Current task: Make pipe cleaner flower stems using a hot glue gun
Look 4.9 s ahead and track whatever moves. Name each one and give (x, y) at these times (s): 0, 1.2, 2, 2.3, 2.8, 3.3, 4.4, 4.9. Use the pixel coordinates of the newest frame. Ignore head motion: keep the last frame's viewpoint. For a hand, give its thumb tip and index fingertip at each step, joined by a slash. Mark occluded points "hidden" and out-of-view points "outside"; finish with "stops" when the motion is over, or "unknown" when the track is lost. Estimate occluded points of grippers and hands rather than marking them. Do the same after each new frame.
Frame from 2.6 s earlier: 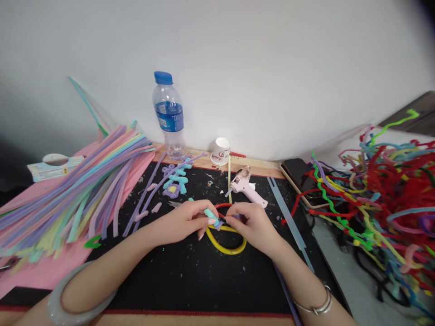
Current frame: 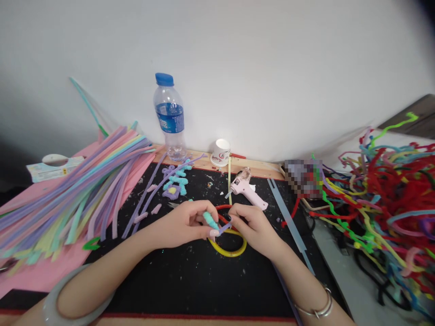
purple pipe cleaner with teal coiled piece: (214, 225) (217, 224) (215, 213) (215, 211) (215, 209) (214, 210) (212, 207) (216, 206)
left hand: (218, 233)/(218, 224) (217, 224)/(213, 230) (216, 210)/(211, 219) (212, 207)/(210, 216) (214, 208)/(217, 213) (214, 208)/(215, 214) (205, 200)/(214, 200) (210, 210)/(216, 200)
right hand: (229, 216)/(237, 228) (230, 214)/(226, 218) (226, 220)/(214, 220) (225, 222)/(213, 218) (225, 222)/(212, 220) (225, 222)/(212, 219) (228, 215)/(217, 211) (227, 215)/(216, 213)

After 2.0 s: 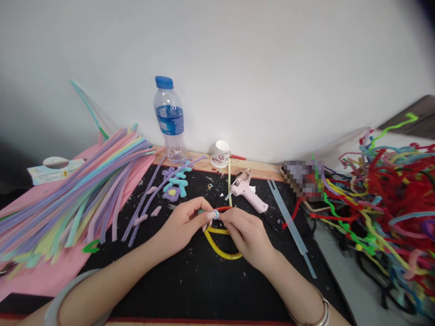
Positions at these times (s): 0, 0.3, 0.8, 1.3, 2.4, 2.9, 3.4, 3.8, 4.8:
purple pipe cleaner with teal coiled piece: (215, 215) (215, 213) (215, 212) (214, 212) (212, 209) (216, 208) (215, 209) (215, 208) (217, 205)
left hand: (216, 212)/(211, 221) (212, 209)/(210, 219) (214, 210)/(217, 215) (214, 210)/(215, 216) (205, 202)/(214, 201) (210, 212)/(216, 202) (208, 211)/(213, 205) (207, 209)/(215, 205) (212, 208)/(216, 203)
right hand: (227, 222)/(214, 222) (226, 224)/(213, 220) (225, 224)/(212, 222) (225, 224)/(212, 221) (228, 217)/(218, 213) (228, 217)/(217, 215) (225, 220)/(214, 221) stops

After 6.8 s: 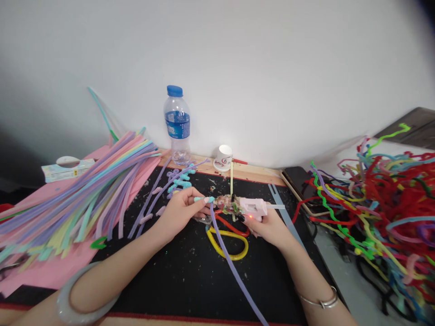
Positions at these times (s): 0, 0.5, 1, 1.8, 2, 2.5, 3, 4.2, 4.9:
purple pipe cleaner with teal coiled piece: (211, 204) (212, 205) (213, 206) (215, 207) (217, 209) (221, 218) (224, 225) (223, 217) (224, 218)
pale pink hot glue gun: (249, 207) (249, 206) (250, 206) (250, 190) stops
left hand: (211, 200)/(205, 204) (212, 200)/(205, 204) (214, 202)/(207, 206) (215, 203)/(209, 206) (216, 204)/(209, 207) (220, 215)/(215, 219) (219, 227)/(217, 231) (215, 218)/(221, 217) (214, 219)/(220, 222)
right hand: (242, 217)/(249, 224) (243, 216)/(251, 225) (243, 215)/(250, 223) (255, 198)/(255, 185) (239, 212)/(235, 203) (226, 227)/(229, 232) (233, 222)/(233, 231) (232, 224)/(229, 230) (234, 223)/(230, 231)

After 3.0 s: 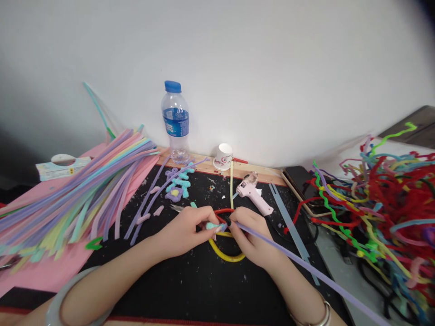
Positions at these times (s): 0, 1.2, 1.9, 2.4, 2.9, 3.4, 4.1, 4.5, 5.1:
purple pipe cleaner with teal coiled piece: (223, 226) (222, 218) (223, 219) (225, 226) (224, 222) (223, 224) (223, 227) (224, 226) (227, 218)
left hand: (218, 228)/(216, 232) (214, 219)/(220, 218) (213, 220)/(219, 223) (213, 225)/(219, 234) (217, 222)/(223, 221) (219, 225)/(222, 224) (216, 227)/(221, 228) (219, 230)/(224, 226) (217, 214)/(222, 217)

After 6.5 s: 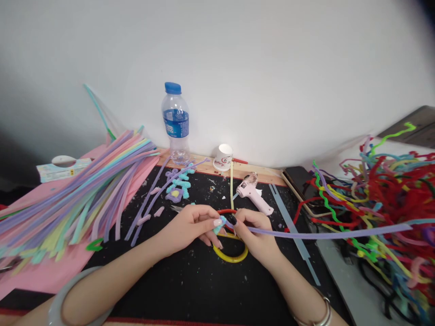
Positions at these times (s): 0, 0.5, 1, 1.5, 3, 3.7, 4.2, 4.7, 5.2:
purple pipe cleaner with teal coiled piece: (224, 222) (224, 220) (224, 216) (224, 224) (211, 215) (210, 223) (210, 226) stops
pale pink hot glue gun: (252, 193) (252, 193) (252, 193) (252, 193) (244, 190) (259, 205) (248, 219) stops
left hand: (224, 221)/(223, 227) (223, 220)/(223, 225) (221, 218)/(223, 220) (224, 226)/(226, 214) (216, 209)/(209, 213) (215, 216)/(208, 221) stops
right hand: (234, 220)/(242, 235) (231, 221)/(238, 236) (233, 217)/(235, 229) (235, 215)/(242, 230) (252, 194)/(250, 190) (255, 215)/(249, 216) (245, 234)/(242, 228) (243, 236)/(242, 231) (245, 234)/(246, 232)

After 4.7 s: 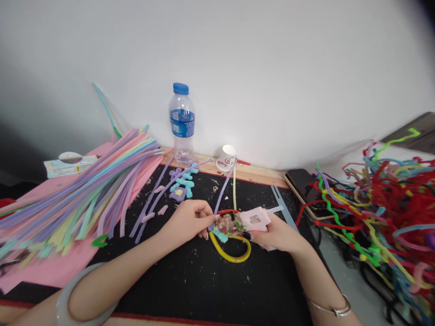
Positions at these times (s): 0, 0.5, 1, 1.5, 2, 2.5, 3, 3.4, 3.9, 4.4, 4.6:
purple pipe cleaner with teal coiled piece: (213, 226) (213, 227) (213, 226) (213, 222) (219, 231) (227, 228) (229, 229) (229, 230) (225, 222) (223, 213) (222, 211)
pale pink hot glue gun: (251, 221) (251, 219) (252, 219) (257, 211) (253, 191) (256, 194) stops
left hand: (221, 217)/(212, 224) (220, 217)/(213, 223) (219, 217)/(212, 223) (218, 213)/(211, 219) (224, 222)/(217, 230) (225, 223)/(226, 232) (223, 229)/(229, 235) (223, 230)/(227, 239) (221, 221)/(222, 233) (217, 210)/(218, 219) (215, 205)/(216, 212)
right hand: (246, 236)/(244, 232) (248, 234)/(249, 233) (248, 233)/(247, 230) (251, 223)/(251, 223) (258, 200)/(259, 186) (234, 213)/(235, 224) (234, 213)/(237, 224) (232, 215)/(234, 226) (237, 211)/(236, 215) (240, 216)/(234, 214) (237, 219)/(229, 218)

